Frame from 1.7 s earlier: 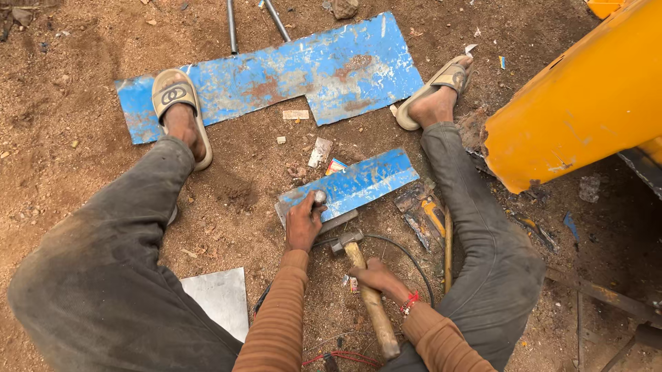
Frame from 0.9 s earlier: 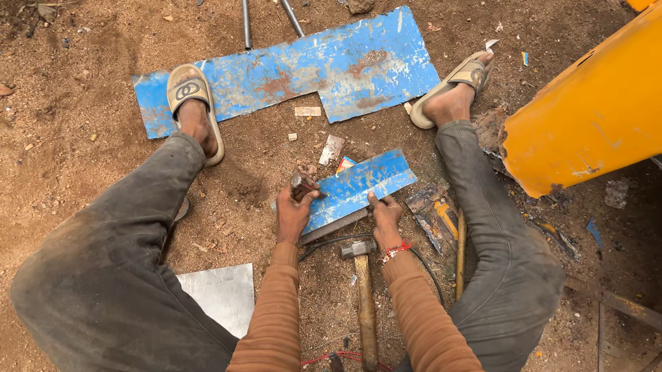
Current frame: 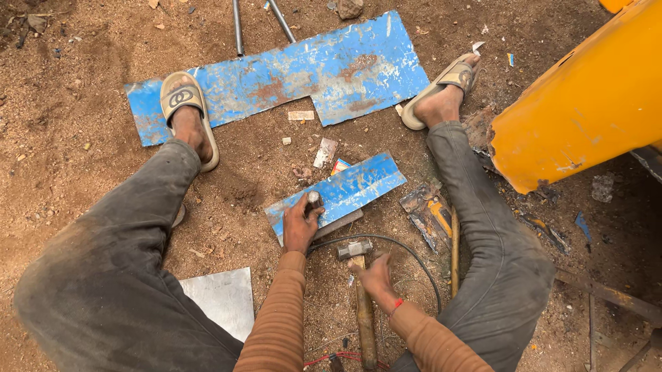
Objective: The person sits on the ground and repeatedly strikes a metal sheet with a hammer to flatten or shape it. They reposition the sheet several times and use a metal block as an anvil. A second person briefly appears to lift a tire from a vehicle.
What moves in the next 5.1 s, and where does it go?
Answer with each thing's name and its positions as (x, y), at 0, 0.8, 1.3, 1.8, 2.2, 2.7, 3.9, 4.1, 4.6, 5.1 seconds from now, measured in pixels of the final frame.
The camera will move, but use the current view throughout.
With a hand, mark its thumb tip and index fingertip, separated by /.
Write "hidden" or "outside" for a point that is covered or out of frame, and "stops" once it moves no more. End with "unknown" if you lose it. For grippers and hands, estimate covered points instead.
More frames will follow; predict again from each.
wooden-handled hammer: (363, 298) (407, 270) (348, 257) (383, 262) (504, 293) (377, 278) (380, 293) (380, 293) (377, 288) (399, 259)
steel chisel: (312, 202) (319, 199) (319, 203) (322, 189) (332, 197) (326, 195) (315, 193) (319, 194) (319, 196) (324, 199)
left hand: (313, 211)/(313, 192) (317, 210)/(316, 191) (318, 208)/(320, 193) (325, 200)/(319, 186) (327, 204)/(327, 194) (321, 204)/(324, 193) stops
right hand: (351, 259)/(375, 252) (396, 271)/(407, 247) (343, 254)/(348, 243) (372, 266)/(377, 252) (462, 284)/(479, 263) (364, 269)/(367, 271) (361, 195)/(364, 195) (361, 195)/(363, 195) (358, 269)/(371, 270) (382, 264)/(388, 253)

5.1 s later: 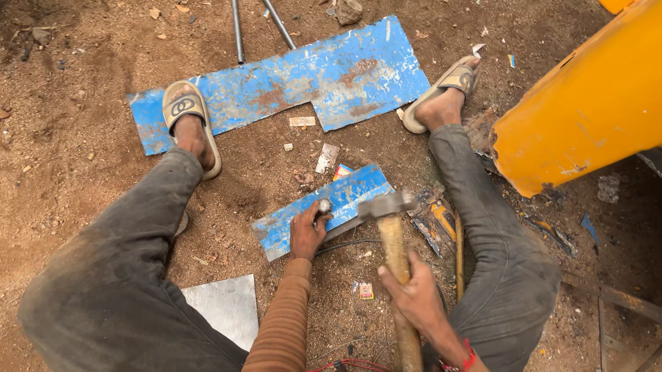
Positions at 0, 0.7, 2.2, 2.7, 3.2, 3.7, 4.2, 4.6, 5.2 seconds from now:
small blue metal strip: (333, 204) (333, 204) (323, 213) (304, 213) (299, 204) stops
wooden-handled hammer: (397, 269) (380, 266) (363, 301) (363, 301) (362, 298) (374, 293) (416, 284) (347, 256) (318, 197)
steel chisel: (323, 209) (323, 212) (313, 199) (320, 203) (324, 203) (325, 201) (326, 197) (325, 194) (337, 194)
left hand: (320, 217)/(317, 200) (326, 218)/(323, 202) (317, 208)/(315, 192) (320, 213)/(317, 194) (322, 212)/(321, 195) (323, 212)/(325, 196) (323, 210)/(324, 198) (327, 206)/(324, 191) (332, 204)/(332, 193)
right hand: (381, 273)/(387, 262) (371, 269)/(374, 256) (366, 201)/(367, 202) (359, 203)/(363, 205) (358, 282)/(372, 277) (357, 265)/(362, 267) (392, 251)/(394, 246) (363, 247)/(367, 238) (381, 240)/(391, 222)

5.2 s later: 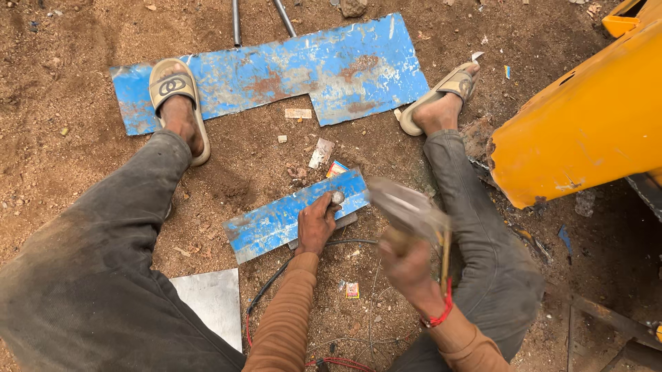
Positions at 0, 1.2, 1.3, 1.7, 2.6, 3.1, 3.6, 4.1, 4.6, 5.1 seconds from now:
small blue metal strip: (294, 215) (294, 215) (294, 215) (305, 203) (302, 226) (281, 219) (302, 213) (294, 227) (304, 224) (288, 233)
wooden-handled hammer: (405, 222) (419, 242) (415, 247) (426, 260) stops
steel chisel: (336, 200) (326, 197) (327, 194) (329, 199) (278, 178) (309, 191) (281, 190) (276, 201) (284, 188) (315, 205)
left hand: (331, 210)/(332, 199) (320, 209)/(323, 196) (321, 210)/(324, 193) (325, 212)/(325, 196) (289, 184)/(277, 172) (315, 196)/(298, 175) (289, 197)/(279, 189) (289, 216)/(272, 202) (297, 197)/(283, 190) (327, 213)/(324, 201)
right hand: (386, 250)/(396, 233) (395, 235)/(393, 243) (393, 239)/(394, 250) (364, 240)/(368, 238) (349, 214)/(349, 210) (337, 207)/(349, 192) (336, 209)/(346, 187) (336, 215)/(348, 196) (334, 221)/(353, 183) (334, 220)/(355, 183)

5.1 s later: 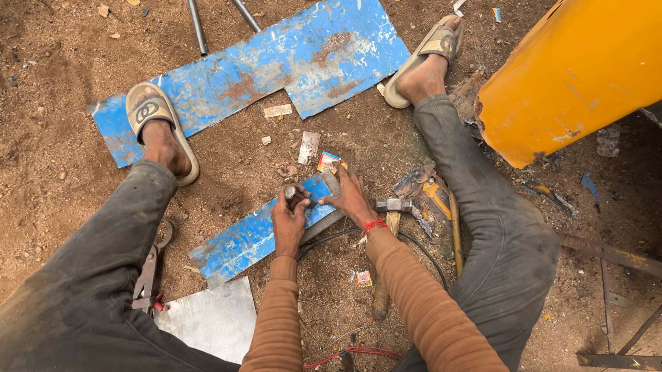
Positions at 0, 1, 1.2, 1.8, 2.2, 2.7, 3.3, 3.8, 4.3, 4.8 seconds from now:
wooden-handled hammer: (382, 277) (381, 253) (384, 260) (317, 259) (356, 273) (371, 282) (363, 274) (360, 297) stops
steel chisel: (293, 196) (306, 200) (308, 200) (318, 197) (309, 198) (305, 194) (296, 189) (300, 188) (289, 186) (300, 189)
left hand: (307, 202)/(302, 190) (306, 209)/(304, 191) (306, 208)/(305, 190) (315, 208)/(316, 194) (307, 207)/(304, 186) (303, 204)/(300, 185) (300, 203)/(294, 181) (303, 201)/(295, 176) (305, 188)/(300, 178) (304, 197)/(306, 181)
right hand: (320, 206)/(338, 162) (373, 227)/(377, 230) (372, 219)/(376, 223) (340, 236)/(348, 215) (354, 246)/(357, 246) (374, 278)/(368, 260) (362, 238)/(360, 253) (337, 210)/(345, 209) (324, 208)/(329, 214) (316, 210)/(321, 219)

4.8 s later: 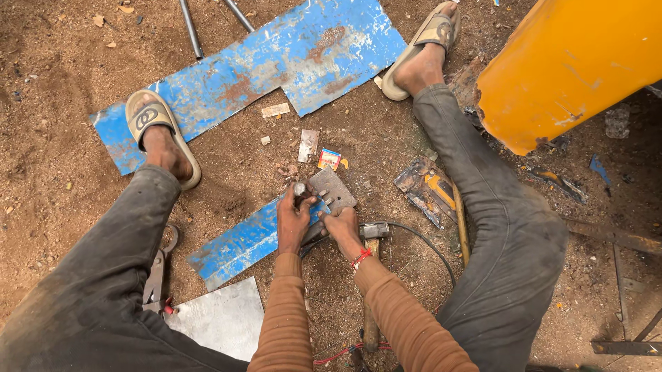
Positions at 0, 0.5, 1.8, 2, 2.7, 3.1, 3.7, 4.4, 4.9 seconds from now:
small blue metal strip: (259, 238) (258, 236) (247, 248) stops
wooden-handled hammer: (371, 256) (371, 256) (375, 281) (411, 258) (375, 248) (389, 257) (389, 250) (437, 289) (380, 255)
steel chisel: (300, 193) (297, 196) (315, 195) (320, 195) (316, 186) (298, 198) (315, 205) (322, 194) (318, 189)
left hand: (305, 201)/(307, 185) (304, 203)/(302, 185) (309, 206)/(306, 185) (315, 205)/(312, 186) (315, 202)/(309, 185) (296, 213)/(295, 192) (305, 213)/(305, 195) (307, 210)/(311, 193) (314, 204)/(310, 184)
right hand: (319, 214)/(324, 223) (321, 210)/(325, 217) (360, 251)/(364, 249) (382, 270)/(389, 259) (357, 259)/(368, 246) (367, 261)/(374, 240) (366, 264)/(373, 245) (368, 286)/(362, 259) (371, 224)/(372, 238)

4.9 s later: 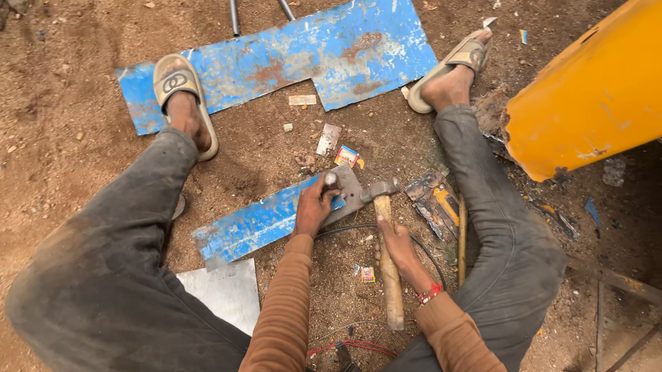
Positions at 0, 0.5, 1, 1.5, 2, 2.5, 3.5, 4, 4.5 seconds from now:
small blue metal strip: (269, 220) (269, 222) (339, 164) (367, 119) (362, 123) stops
wooden-handled hammer: (388, 246) (344, 243) stops
steel chisel: (329, 183) (320, 181) (272, 147) (259, 195) (263, 211) stops
grooved metal anvil block: (345, 193) (345, 193) (345, 193) (345, 193) (333, 159) (321, 195) (292, 87) (284, 106) (350, 111)
left hand: (330, 192)/(329, 174) (326, 191)/(323, 175) (274, 144)/(269, 136) (266, 199)/(257, 190) (332, 229)/(305, 170) (289, 199)/(277, 184) (290, 157)/(295, 158) (289, 159)/(303, 154) (295, 168)/(305, 164)
right hand: (382, 218)/(380, 232) (324, 216)/(323, 219) (374, 190)/(375, 188) (381, 156)/(378, 155) (328, 167)/(339, 167) (346, 178)/(352, 179) (343, 156)/(359, 154) (289, 158)/(325, 135) (294, 170)/(324, 149)

